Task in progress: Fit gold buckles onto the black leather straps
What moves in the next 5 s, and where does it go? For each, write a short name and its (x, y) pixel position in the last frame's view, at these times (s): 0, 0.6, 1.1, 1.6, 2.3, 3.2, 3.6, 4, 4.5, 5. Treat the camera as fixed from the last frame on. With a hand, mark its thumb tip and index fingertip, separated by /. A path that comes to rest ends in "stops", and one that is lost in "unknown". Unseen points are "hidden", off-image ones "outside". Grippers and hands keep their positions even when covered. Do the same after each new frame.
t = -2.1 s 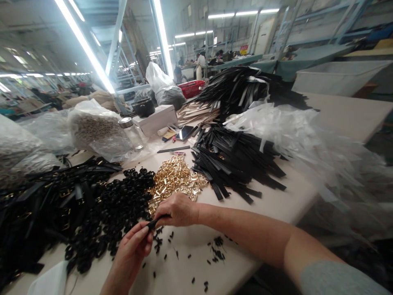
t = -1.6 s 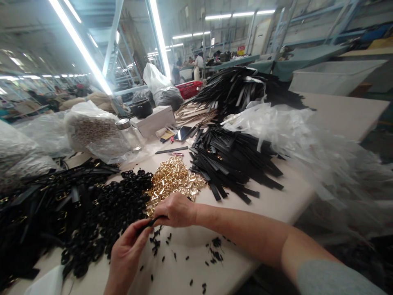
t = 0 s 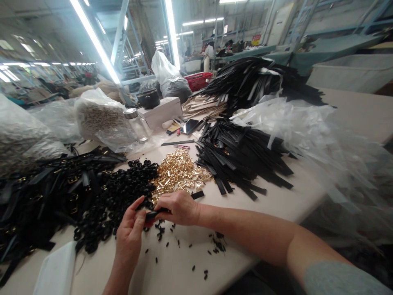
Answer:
black leather strap: (163, 211) (168, 208) (168, 209) (169, 201) (165, 201) (161, 208) (162, 208) (163, 205) (163, 209) (162, 211)
small black keeper loop: hidden hidden hidden hidden (146, 208) (149, 211) (151, 212) (153, 208) (152, 209) (154, 213)
left hand: (144, 209)/(141, 198) (156, 216)/(158, 209) (158, 216)/(162, 214) (140, 208)/(139, 206) (144, 207)/(144, 203) (148, 208)/(149, 205) (151, 210)/(149, 206) (152, 211)/(150, 203) (156, 213)/(154, 213) (152, 214)/(152, 217)
right hand: (154, 218)/(157, 212) (161, 211)/(165, 209) (160, 215)/(164, 212) (162, 205)/(166, 201) (158, 205)/(162, 202) (154, 213)/(158, 206) (155, 213)/(157, 208) (155, 209)/(160, 205) (153, 220)/(149, 205) (159, 217)/(161, 212)

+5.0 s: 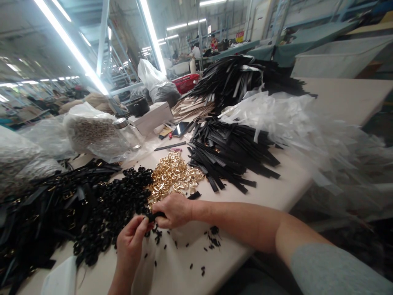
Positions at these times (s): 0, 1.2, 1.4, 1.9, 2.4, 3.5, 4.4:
black leather strap: (159, 215) (158, 194) (162, 178) (169, 191) (172, 208) (158, 207) (163, 207)
left hand: (149, 219)/(149, 222) (140, 216)/(143, 219) (133, 216)/(136, 216) (129, 232)/(129, 230) (156, 212)/(156, 212) (140, 207)/(140, 205) (148, 213)/(147, 207)
right hand: (156, 221)/(158, 216) (158, 199)/(157, 198) (163, 182)/(164, 184) (170, 196)/(170, 196) (169, 212)/(169, 210) (153, 213)/(155, 211) (156, 211)/(159, 210)

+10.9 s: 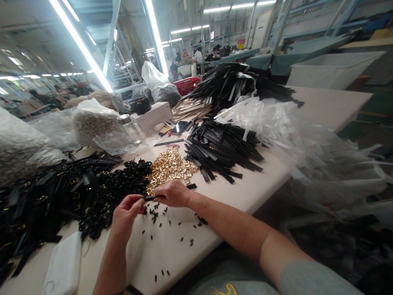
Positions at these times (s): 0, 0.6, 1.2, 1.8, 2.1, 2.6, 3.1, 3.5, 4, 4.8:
black leather strap: (156, 197) (167, 179) (165, 178) (161, 181) (159, 190) stops
left hand: (143, 200)/(141, 199) (152, 202)/(152, 201) (168, 198)/(169, 198) (150, 192)/(148, 191) (148, 191)/(146, 191) (149, 194)/(146, 191) stops
right hand: (153, 200)/(160, 198) (162, 182)/(165, 182) (162, 180)/(160, 180) (157, 184)/(157, 183) (155, 192)/(153, 190) (155, 191)/(157, 190) (155, 191)/(156, 189) (153, 191)/(156, 189) (152, 191)/(153, 190) (153, 194)/(153, 192)

